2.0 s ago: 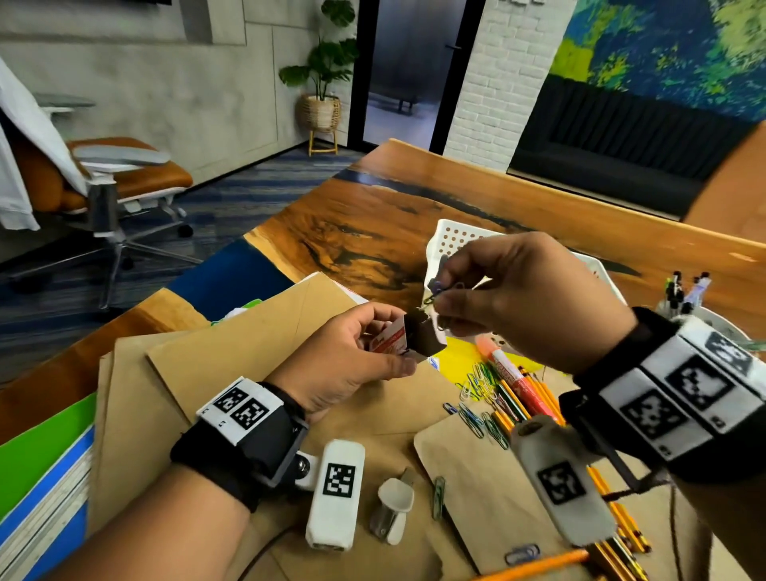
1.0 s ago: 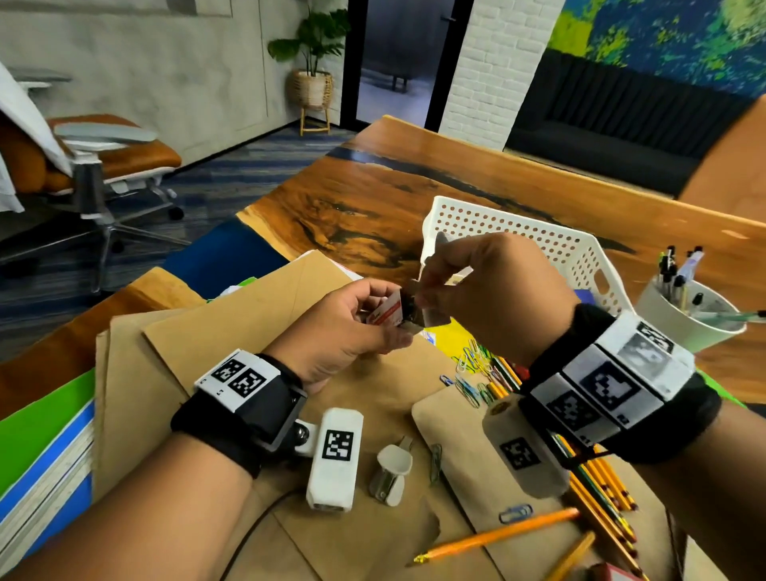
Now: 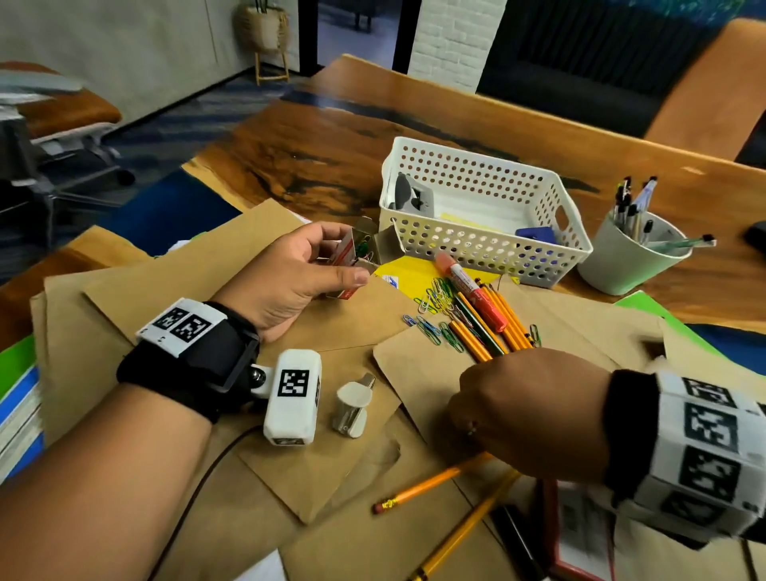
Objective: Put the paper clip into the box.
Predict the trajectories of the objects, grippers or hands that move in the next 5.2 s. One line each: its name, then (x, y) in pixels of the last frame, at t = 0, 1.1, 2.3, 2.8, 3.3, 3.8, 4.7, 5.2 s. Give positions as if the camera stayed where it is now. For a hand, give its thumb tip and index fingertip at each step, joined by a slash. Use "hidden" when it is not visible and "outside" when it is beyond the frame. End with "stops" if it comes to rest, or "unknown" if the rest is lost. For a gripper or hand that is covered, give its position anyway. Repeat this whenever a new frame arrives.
bunch of colored paper clips: (438, 305) hidden (435, 294) (440, 294) (425, 291) (376, 205) (363, 235) hidden
right hand: (471, 437)/(459, 436) (421, 316)/(398, 311) (436, 298)/(443, 278) (481, 328)/(480, 297) (430, 283)/(415, 278) (376, 190)/(372, 177) (369, 206)/(368, 208) (428, 308)/(426, 279)

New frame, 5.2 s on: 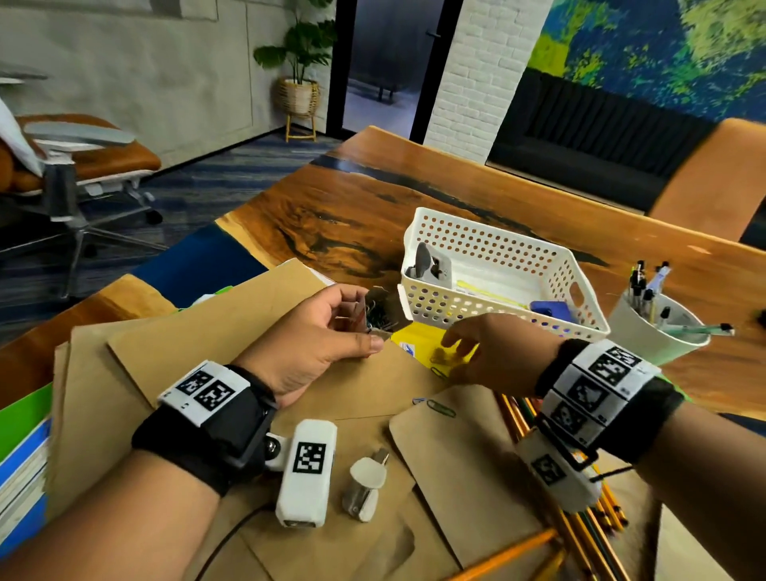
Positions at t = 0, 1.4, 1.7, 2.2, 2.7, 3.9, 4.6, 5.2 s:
right hand: (445, 380)/(443, 348) (432, 368)/(423, 349) (456, 365)/(435, 361) (409, 284)/(418, 279) (375, 308)/(384, 299) (463, 377)/(453, 376) (423, 404)/(418, 404) (424, 378)/(417, 369)

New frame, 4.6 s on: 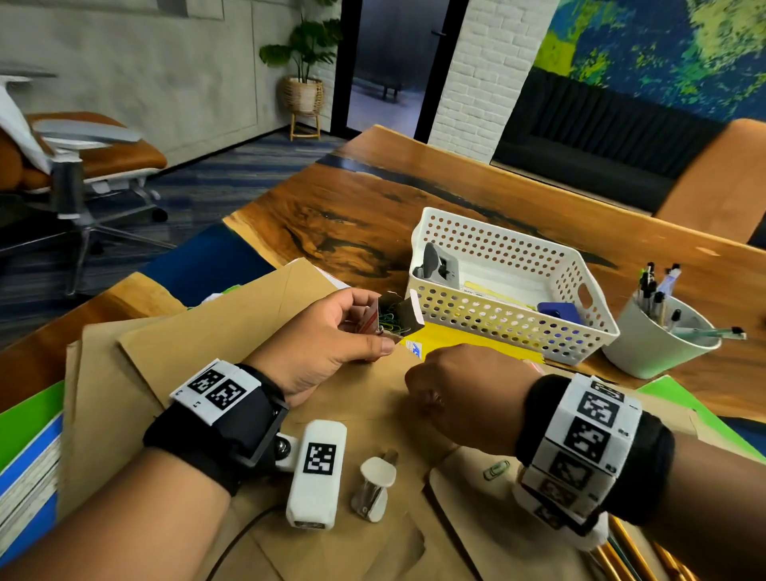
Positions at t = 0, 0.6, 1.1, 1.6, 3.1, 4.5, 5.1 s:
small red and white paper clip box: (389, 316) (387, 315) (379, 321) (384, 310) (411, 352) (523, 438) (559, 472)
left hand: (401, 351)/(390, 305) (395, 347)/(391, 305) (392, 347)/(389, 311) (390, 333)/(387, 296) (418, 380)/(412, 332) (541, 469)/(517, 413) (597, 530)/(563, 452)
right hand: (432, 405)/(426, 406) (433, 380)/(426, 370) (395, 294)/(371, 295) (420, 314)/(407, 312) (544, 426)/(550, 414) (577, 483)/(568, 464) (575, 454)/(580, 455)

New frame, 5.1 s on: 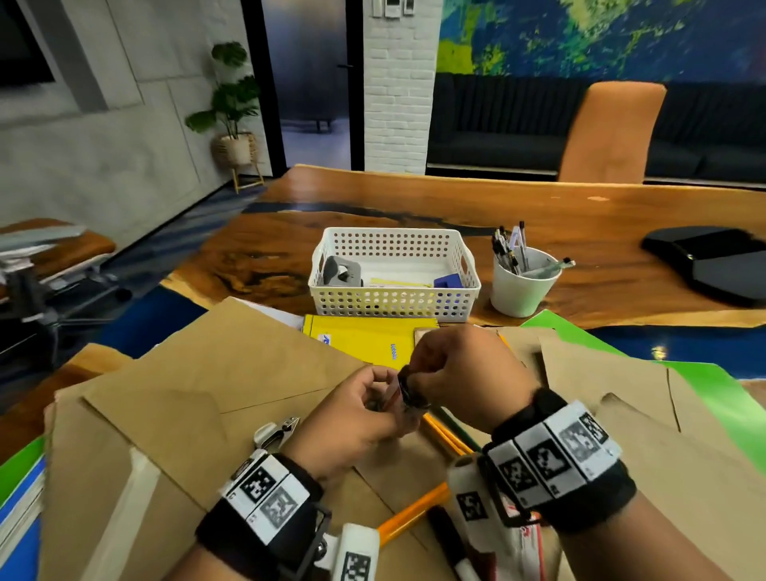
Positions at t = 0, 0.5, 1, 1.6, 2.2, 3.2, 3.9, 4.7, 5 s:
small red and white paper clip box: (405, 393) (438, 377) (451, 379) (443, 383) (440, 385) (497, 358) (493, 362) (469, 379) (489, 360)
small cluster of colored paper clips: (426, 382) (426, 382) (426, 382) (426, 382) (426, 382) (426, 382) (434, 388) (475, 359) hidden
left hand: (425, 421)/(413, 381) (429, 424)/(427, 377) (407, 353)/(412, 326) (427, 385)/(462, 312) (441, 373)/(505, 303) (412, 380)/(423, 383) (426, 392)/(422, 386) (482, 350)/(460, 326) (436, 391)/(440, 383)
right hand: (411, 377)/(412, 376) (437, 398)/(431, 346) (444, 390)/(454, 353) (437, 393)/(448, 357) (436, 391)/(445, 363) (505, 338)/(515, 325) (500, 348)/(503, 329) (467, 380)/(469, 339) (486, 358)/(494, 329)

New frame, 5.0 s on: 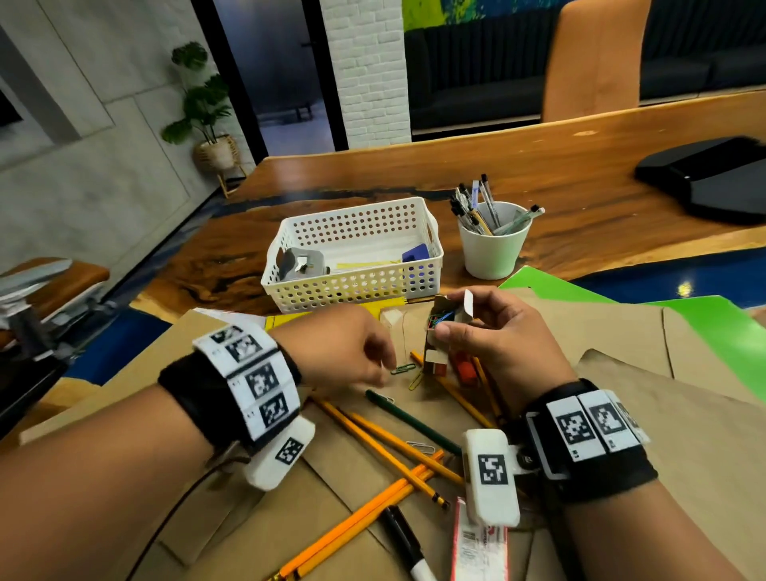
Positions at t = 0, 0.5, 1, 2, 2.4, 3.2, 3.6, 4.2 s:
small red and white paper clip box: (443, 335) (441, 337) (443, 337) (445, 341) (434, 344) (451, 332) (456, 329) (422, 348)
white paper clip: hidden (386, 400) (412, 445) hidden hidden hidden hidden hidden
silver paper clip: (421, 448) hidden hidden (419, 479) hidden hidden hidden hidden
left hand: (392, 377)/(397, 367) (390, 404)/(391, 386) (410, 445)/(408, 437) (418, 466)/(407, 459) (403, 318)/(391, 333) (410, 384)/(387, 378) (413, 378)/(403, 367) (434, 305)/(422, 303)
right hand: (436, 334)/(446, 300) (435, 328)/(447, 300) (436, 328)/(449, 303) (440, 327)/(451, 303) (430, 349)/(434, 310) (449, 328)/(458, 295) (454, 318)/(466, 290) (426, 346)/(429, 306)

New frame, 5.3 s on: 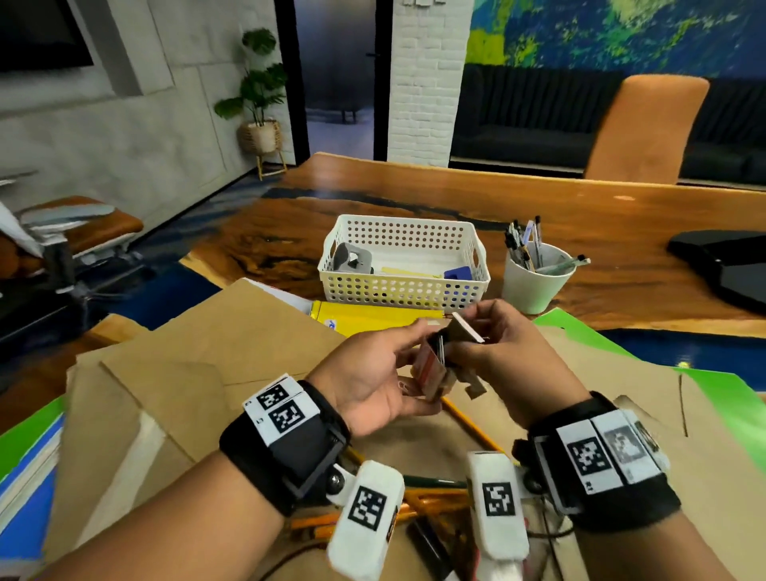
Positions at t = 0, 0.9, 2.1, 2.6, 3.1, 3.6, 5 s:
small red and white paper clip box: (437, 363) (354, 353) (359, 374) (354, 364) (353, 363) (354, 378) (360, 390)
left hand: (429, 323)/(454, 336) (333, 328)/(352, 331) (344, 353)/(359, 347) (332, 348)/(350, 341) (328, 348)/(345, 338) (343, 361)/(355, 350) (347, 358)/(366, 350)
right hand: (444, 350)/(460, 323) (388, 411)/(383, 404) (353, 346)/(362, 350) (374, 324)/(355, 312) (368, 331)/(350, 320) (353, 353)/(344, 351) (363, 363)/(359, 357)

